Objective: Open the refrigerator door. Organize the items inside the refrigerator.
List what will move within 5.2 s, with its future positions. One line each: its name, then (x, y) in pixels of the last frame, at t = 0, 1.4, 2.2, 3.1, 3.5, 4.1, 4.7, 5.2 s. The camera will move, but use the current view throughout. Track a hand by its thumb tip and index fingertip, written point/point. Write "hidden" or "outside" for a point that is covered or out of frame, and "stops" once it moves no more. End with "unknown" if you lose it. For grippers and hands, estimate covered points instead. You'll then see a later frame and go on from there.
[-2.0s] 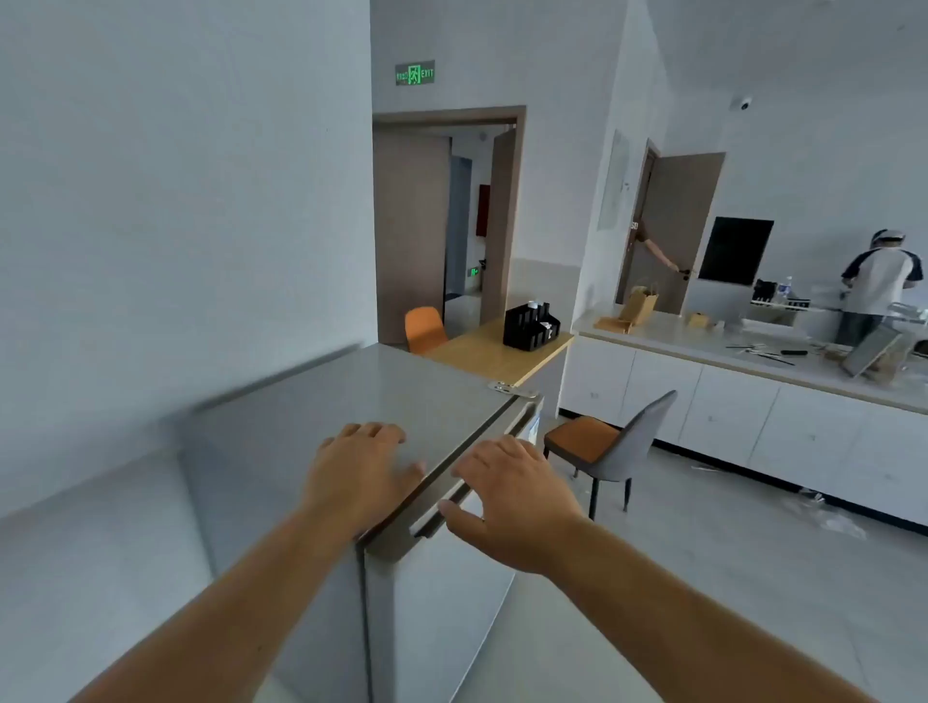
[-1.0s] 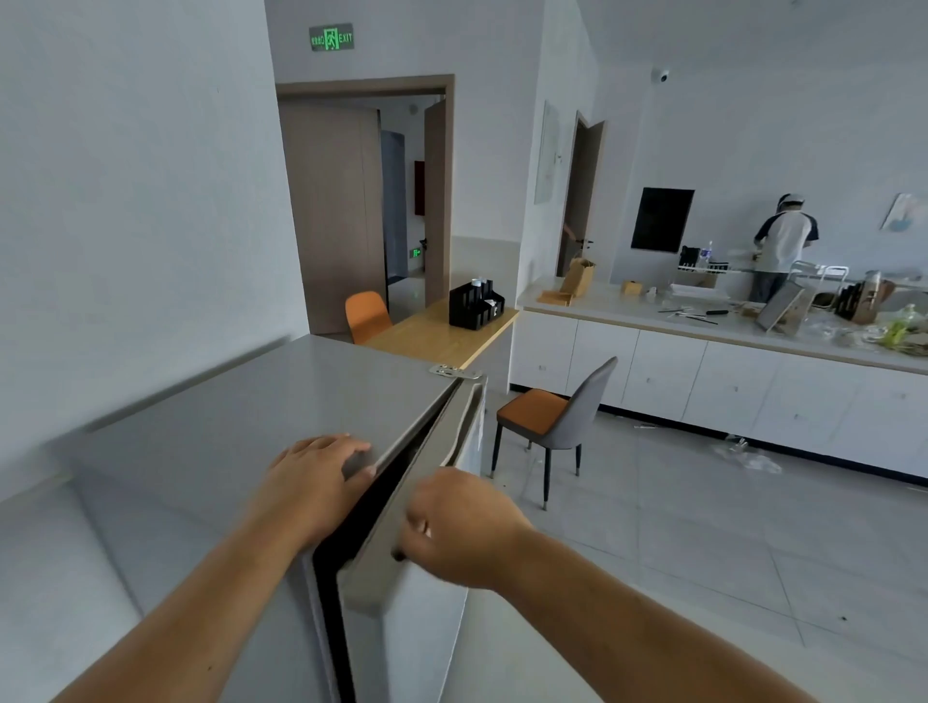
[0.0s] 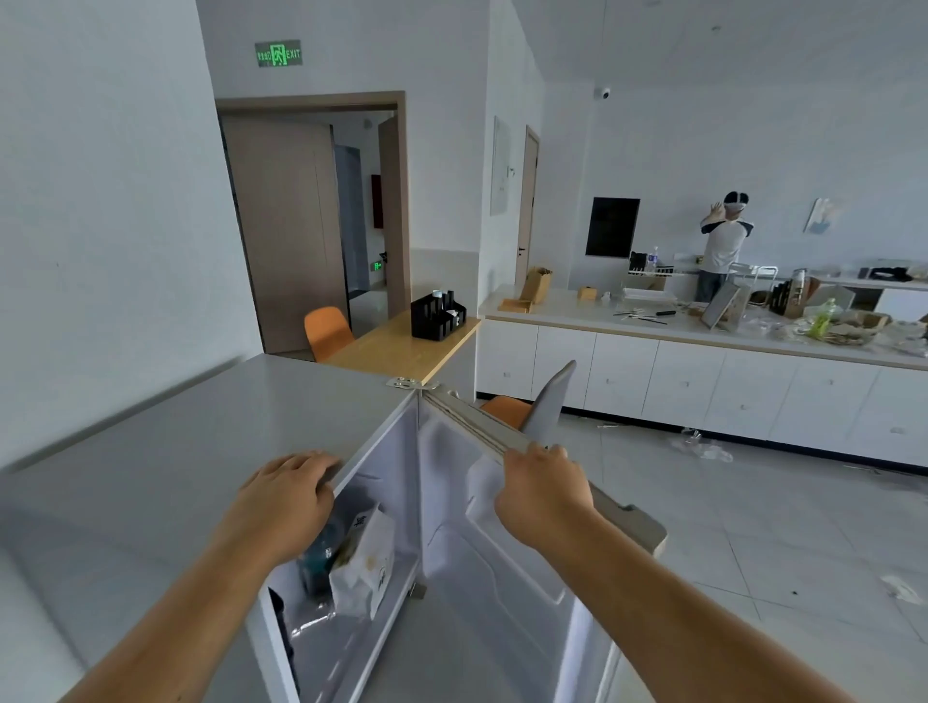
gray mini fridge door: (515, 573) (564, 497) stops
white carton with yellow label: (362, 562) (362, 562) (362, 562) (366, 528) (358, 522) (363, 511) stops
clear plastic cup: hidden hidden (325, 540) (325, 540) (325, 540) (325, 538) (346, 561) (350, 593)
left hand: (322, 481)/(333, 458) (398, 555)/(400, 523) (383, 571)/(358, 552) (389, 552)/(377, 557) (382, 539)/(368, 543) (303, 558)/(307, 561) (342, 570)/(343, 578) (349, 604)/(351, 608)
right hand: (518, 485)/(514, 467) (408, 548)/(416, 508) (384, 557)/(388, 543) (382, 521)/(385, 519) (365, 504)/(360, 502) (317, 556)/(316, 513) (347, 586)/(344, 533) (356, 622)/(355, 570)

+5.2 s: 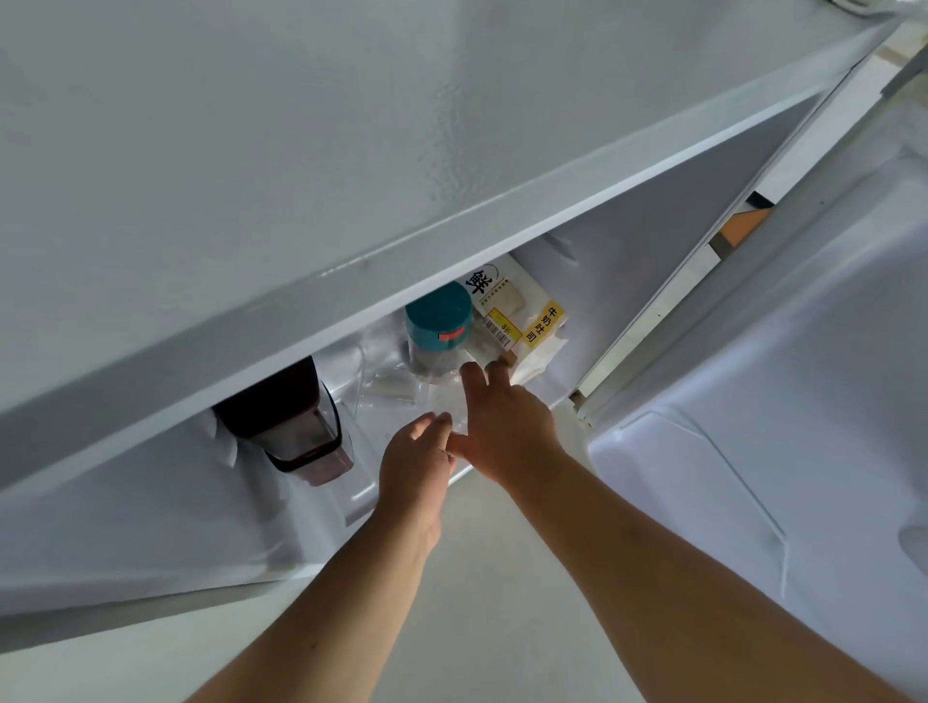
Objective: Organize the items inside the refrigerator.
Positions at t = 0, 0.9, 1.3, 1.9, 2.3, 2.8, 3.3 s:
clear plastic dome cup: (389, 386) (369, 386) (422, 394) (454, 393) (461, 392) (458, 404) (454, 418)
dark brown lidded container: (283, 413) (283, 413) (283, 413) (283, 413) (283, 413) (268, 406) (360, 368)
left hand: (442, 416)/(446, 416) (393, 414)/(354, 408) (408, 402)/(398, 409) (446, 406)/(453, 404) (440, 402)/(445, 407) (276, 407)/(342, 407) (374, 378)/(409, 381)
right hand: (444, 439)/(472, 373) (391, 403)/(389, 358) (433, 432)/(444, 369) (450, 401)/(462, 358) (465, 401)/(474, 359) (296, 358)/(325, 390) (392, 338)/(398, 369)

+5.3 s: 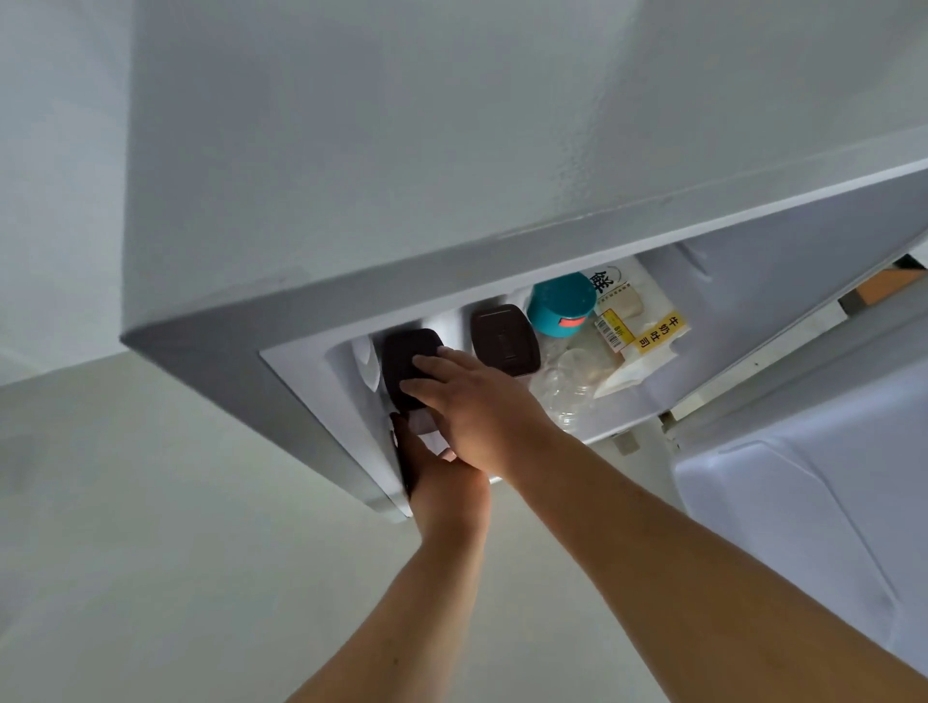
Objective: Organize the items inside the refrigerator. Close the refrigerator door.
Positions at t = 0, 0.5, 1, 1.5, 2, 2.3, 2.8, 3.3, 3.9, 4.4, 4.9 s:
clear plastic cup: (571, 384) (571, 384) (571, 384) (571, 384) (575, 384) (579, 389) (605, 507) (512, 654) (303, 589) (315, 517) (315, 519)
clear plastic dome cup: (563, 396) (563, 396) (563, 396) (563, 396) (584, 394) (591, 400) (634, 556) outside (237, 650) (263, 536) (265, 539)
dark brown lidded container: (413, 374) (435, 364) (444, 359) (451, 380) stops
right hand: (436, 408)/(403, 374) (457, 410)/(427, 373) (455, 405)/(429, 369) (596, 399)/(597, 395) (597, 360)/(592, 393) (599, 368)/(589, 400) (639, 473)/(625, 477) (548, 615)/(552, 586) (320, 562)/(367, 556) (337, 509)/(360, 527) (325, 508)/(369, 520)

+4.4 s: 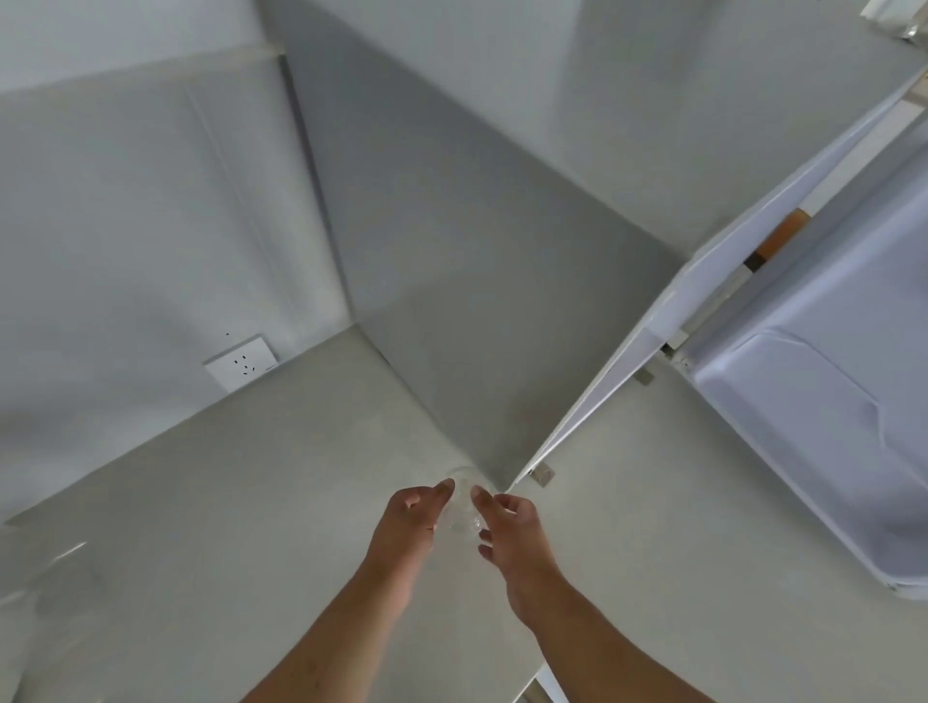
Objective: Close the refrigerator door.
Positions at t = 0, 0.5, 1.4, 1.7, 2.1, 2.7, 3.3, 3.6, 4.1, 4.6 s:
gray mini fridge door: (841, 370) (841, 370) (841, 370) (841, 370) outside outside outside outside (881, 376) (852, 375)
left hand: (447, 479)/(439, 494) (446, 476)/(439, 496) outside outside (875, 173)/(863, 90) (892, 159)/(859, 88) (918, 132)/(857, 93) (862, 116)/(842, 98) (845, 98)/(839, 92) (865, 122)/(831, 96)
right hand: (472, 489)/(484, 503) (470, 488)/(487, 497) outside/(911, 304) outside outside outside outside outside outside/(925, 191) outside/(886, 160)

